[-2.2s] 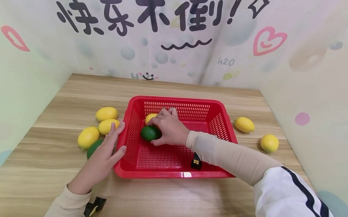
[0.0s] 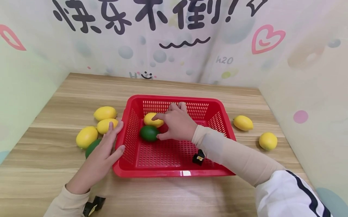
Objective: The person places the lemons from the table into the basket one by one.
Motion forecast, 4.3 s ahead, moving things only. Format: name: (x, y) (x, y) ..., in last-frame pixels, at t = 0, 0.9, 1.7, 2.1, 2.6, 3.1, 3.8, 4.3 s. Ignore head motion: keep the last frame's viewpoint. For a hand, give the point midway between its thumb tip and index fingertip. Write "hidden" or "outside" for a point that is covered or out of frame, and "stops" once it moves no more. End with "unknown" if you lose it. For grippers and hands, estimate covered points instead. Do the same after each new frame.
right hand: (155, 130) (173, 121) (193, 108) (200, 107) (210, 107) (216, 108) (224, 110) (229, 109)

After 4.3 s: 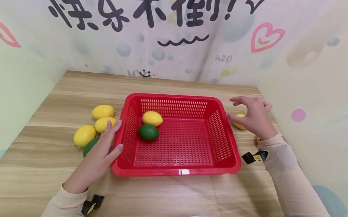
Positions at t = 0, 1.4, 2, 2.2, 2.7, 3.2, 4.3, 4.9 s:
yellow lemon: (241, 122) (241, 122) (241, 121) (241, 121) (241, 122) (241, 122) (246, 117) (251, 112)
right hand: (228, 108) (239, 117) (241, 119) (242, 119) (241, 120) (241, 122) (246, 116) (252, 111)

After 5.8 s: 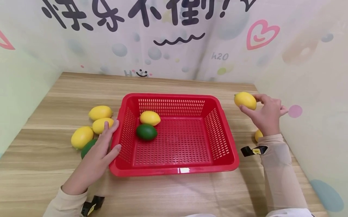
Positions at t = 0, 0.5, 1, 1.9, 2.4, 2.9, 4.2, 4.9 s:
yellow lemon: (245, 101) (245, 97) (244, 94) (238, 86) (233, 83) (224, 82) (194, 86) (179, 92)
right hand: (245, 101) (245, 97) (244, 93) (239, 85) (234, 82) (224, 82) (194, 86) (179, 92)

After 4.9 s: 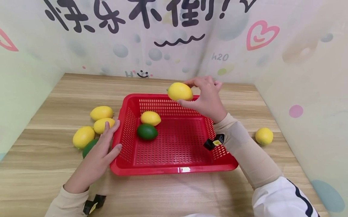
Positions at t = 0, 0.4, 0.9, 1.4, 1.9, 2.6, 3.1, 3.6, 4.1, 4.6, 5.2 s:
yellow lemon: (179, 92) (171, 101) (166, 108) (162, 114) (160, 120) (155, 135) (155, 138) (156, 141) (156, 143) stops
right hand: (179, 92) (171, 101) (165, 108) (162, 114) (160, 120) (155, 135) (155, 139) (156, 141) (156, 143) stops

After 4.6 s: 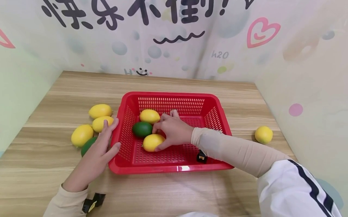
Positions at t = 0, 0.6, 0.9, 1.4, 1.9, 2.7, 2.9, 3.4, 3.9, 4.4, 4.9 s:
right hand: (154, 143) (154, 143) (157, 138) (171, 129) (183, 121) (204, 115) (209, 115) (220, 112) (227, 114) (239, 115) (247, 119)

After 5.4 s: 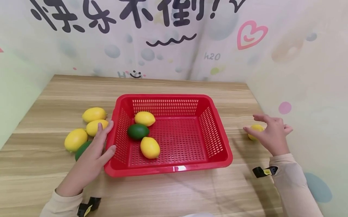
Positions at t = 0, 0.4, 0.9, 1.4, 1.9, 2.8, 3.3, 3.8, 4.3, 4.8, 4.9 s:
yellow lemon: (256, 132) (256, 132) (259, 133) (265, 145) (267, 149) (268, 134) (267, 118) (259, 111) (256, 103) (249, 95) (249, 94)
right hand: (248, 122) (252, 126) (253, 129) (258, 141) (263, 149) (266, 134) (265, 118) (251, 110) (246, 102) (239, 96) (238, 94)

